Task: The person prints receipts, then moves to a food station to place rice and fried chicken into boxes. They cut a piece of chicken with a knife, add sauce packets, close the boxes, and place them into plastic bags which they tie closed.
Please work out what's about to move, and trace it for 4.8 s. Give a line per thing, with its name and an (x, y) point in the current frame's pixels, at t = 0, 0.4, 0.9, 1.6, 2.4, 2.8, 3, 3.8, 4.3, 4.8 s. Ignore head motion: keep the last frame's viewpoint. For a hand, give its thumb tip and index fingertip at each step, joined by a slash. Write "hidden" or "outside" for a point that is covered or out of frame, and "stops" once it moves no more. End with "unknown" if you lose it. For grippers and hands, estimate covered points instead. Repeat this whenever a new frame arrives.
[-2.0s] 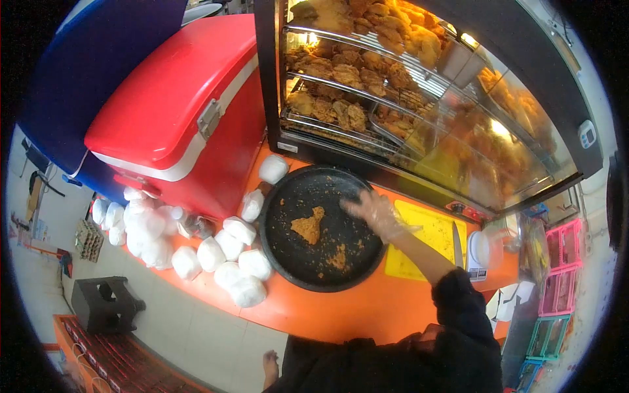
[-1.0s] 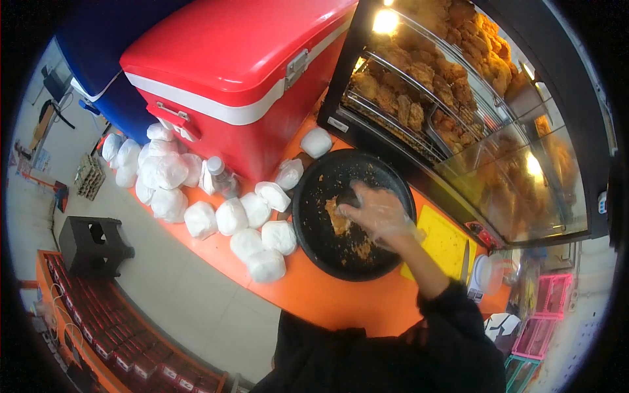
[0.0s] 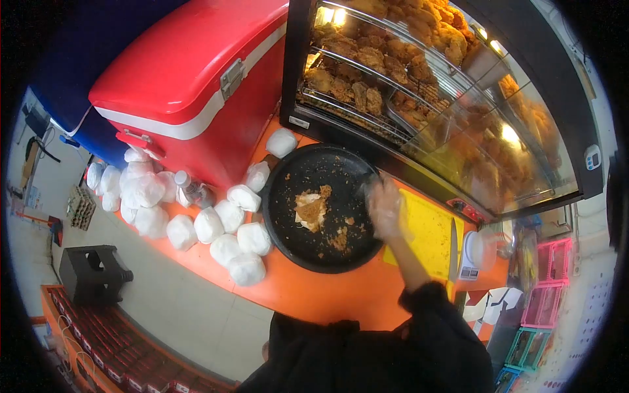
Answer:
breaded fried chicken piece: (312, 209) (311, 209) (355, 210) (485, 303) stops
golden chicken cutlet: hidden hidden hidden hidden outside (423, 104) (429, 237) (425, 248) stops
sliding glass door: (486, 147) (486, 147) (486, 147) (486, 147) (486, 147) (486, 147) (486, 147) (491, 139) (492, 149) (435, 110)
right hand: (369, 191)/(375, 181) (320, 207)/(328, 193) (382, 218)/(376, 203) (490, 323)/(488, 310) outside (425, 123)/(438, 105) (429, 234)/(434, 231) (449, 96)/(474, 82) (495, 187)/(498, 186) (507, 180)/(514, 181)

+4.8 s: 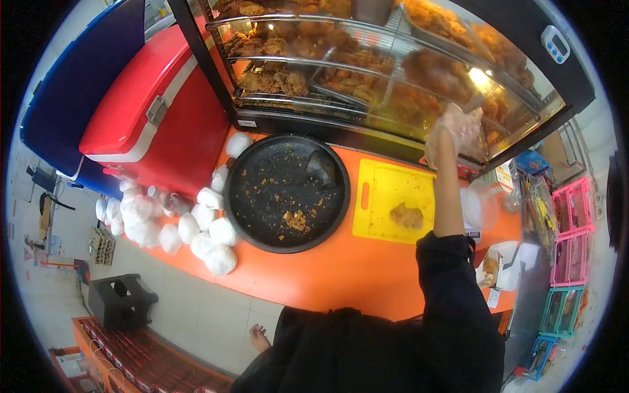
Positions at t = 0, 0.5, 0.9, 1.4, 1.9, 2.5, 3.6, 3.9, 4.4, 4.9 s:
yellow-handled knife: (443, 229) (443, 229) (443, 226) (419, 218) (412, 218) (414, 222) (429, 218) (426, 216) (437, 213) (437, 224)
sliding glass door: (364, 69) (304, 57) (287, 42) stops
left hand: (258, 326)/(257, 322) (250, 301)/(252, 297) (388, 230)/(385, 221) (411, 199)/(403, 185) (413, 184)/(416, 174) (410, 181)/(411, 169) (423, 179)/(424, 170) (419, 177)/(421, 164) (349, 259)/(343, 244) (331, 280)/(329, 268)
right hand: (456, 110)/(470, 111) (373, 123)/(396, 92) (444, 249)/(450, 237) (437, 237)/(436, 237) (426, 235)/(426, 231) (432, 238)/(429, 236) (444, 222)/(444, 225) (440, 223)/(440, 222) (433, 228)/(443, 212) (418, 213)/(421, 206)

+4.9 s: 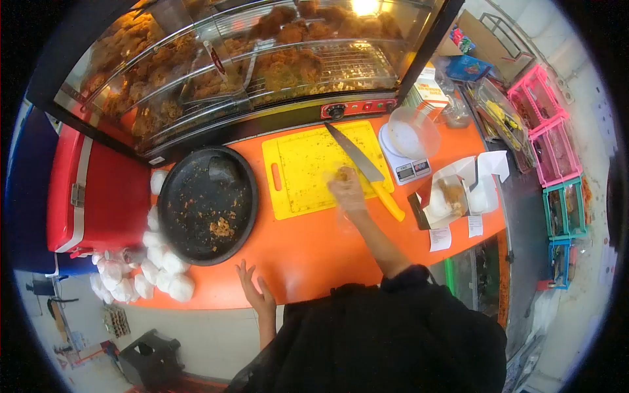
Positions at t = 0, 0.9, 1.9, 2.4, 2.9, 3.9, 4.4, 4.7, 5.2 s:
golden chicken cutlet: (341, 177) (465, 195) (489, 195) stops
left hand: (259, 274)/(254, 264) (360, 238)/(360, 228) (427, 220)/(411, 209) (430, 214)/(419, 201) (433, 224)/(420, 212) (435, 222)/(419, 210) (516, 194)/(518, 184) (520, 187)/(522, 181) (521, 191)/(522, 187)
right hand: (326, 173)/(331, 163) (496, 193)/(481, 174) (495, 196)/(497, 186) (498, 197)/(501, 190) (498, 197)/(495, 196) (529, 233)/(521, 228) (567, 187)/(564, 186) (572, 198)/(570, 199) (570, 221)/(572, 219)

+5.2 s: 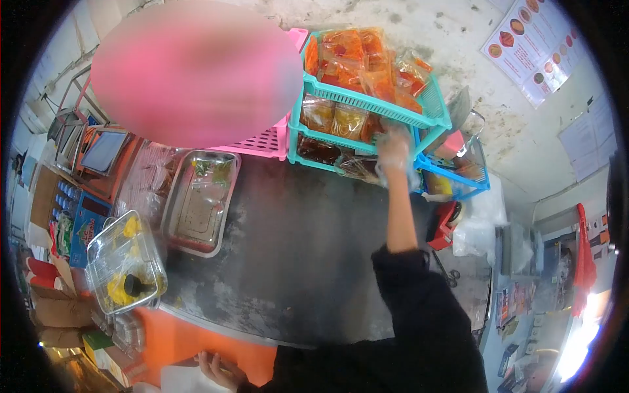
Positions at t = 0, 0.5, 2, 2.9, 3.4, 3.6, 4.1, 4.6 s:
orange sauce packet: (391, 133) (331, 238) hidden hidden outside stops
dark brown sauce packet: hidden hidden hidden (227, 122) (210, 381) outside stops
left hand: (218, 357)/(212, 352) (257, 363)/(239, 347) outside outside outside outside unknown
right hand: (385, 132)/(385, 122) (351, 235)/(351, 220) (285, 307)/(282, 302) (218, 131)/(225, 124) outside/(204, 383) outside unknown

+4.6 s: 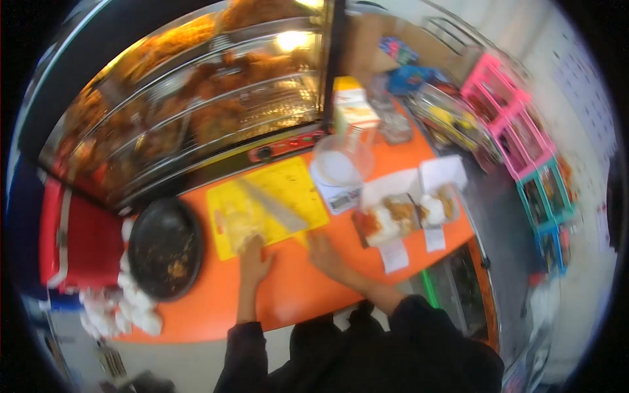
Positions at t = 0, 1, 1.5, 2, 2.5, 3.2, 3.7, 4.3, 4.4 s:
breaded fried chicken piece: (400, 213) (400, 213) (400, 213) (400, 213) (446, 227) (512, 251) stops
golden chicken cutlet: (445, 203) (468, 221) (523, 292) stops
yellow-handled knife: (287, 219) (291, 236) (291, 236) (291, 236) (291, 236) hidden hidden hidden hidden
orange sauce packet: (369, 223) (369, 223) (369, 223) (369, 223) (422, 222) (503, 237) stops
dark brown sauce packet: (422, 211) (433, 217) (470, 241) (497, 260) (516, 275) stops
orange Mang Katsu takeout box: (438, 201) (455, 215) (522, 285) stops
cream-lined takeout box: (386, 218) (386, 218) (386, 218) (386, 218) (443, 225) (509, 246) stops
white paper receipt: (393, 255) (393, 255) (393, 255) (393, 255) (429, 259) (498, 260) (495, 265) stops
white paper receipt: (434, 239) (449, 249) (506, 300) stops
black pen: hidden hidden hidden hidden hidden (536, 296) (525, 332) (507, 309) (508, 309)
left hand: (270, 250)/(256, 234) (452, 236)/(446, 231) (510, 287)/(506, 278) (382, 255)/(354, 254) (435, 240)/(430, 238) (508, 252)/(499, 247) (502, 294)/(504, 284) stops
right hand: (311, 248)/(309, 233) (471, 237)/(467, 241) (517, 303)/(514, 304) (435, 221)/(431, 214) (464, 242)/(460, 237) (534, 305)/(534, 306) (527, 322)/(528, 323) (505, 293)/(504, 298) (505, 293)/(505, 297)

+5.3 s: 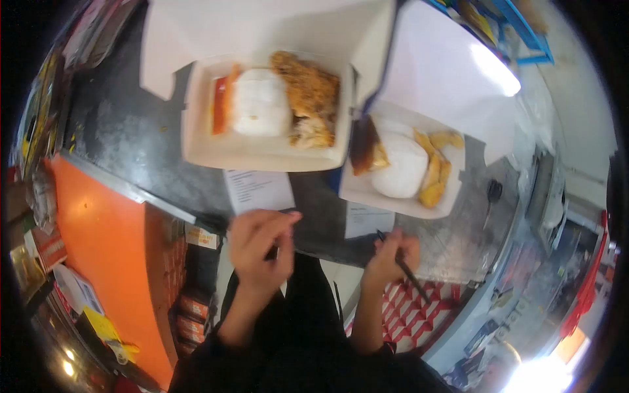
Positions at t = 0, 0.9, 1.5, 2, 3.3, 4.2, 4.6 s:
orange Mang Katsu takeout box: (405, 162) (405, 162) (405, 162) (405, 162) (469, 203) (469, 201) (460, 204)
black pen: (404, 267) (287, 225) (287, 227) (210, 194) (222, 205) stops
left hand: (295, 235)/(289, 212) (239, 213)/(223, 169) (243, 215)/(221, 168) (159, 235)/(150, 193) (438, 196)/(436, 150) (428, 187)/(430, 146) (425, 235)/(422, 173)
right hand: (383, 226)/(383, 241) (269, 183)/(270, 198) (259, 189)/(265, 203) (204, 223)/(221, 211) (496, 208)/(499, 188) (506, 203)/(503, 185) (473, 222)/(488, 197)

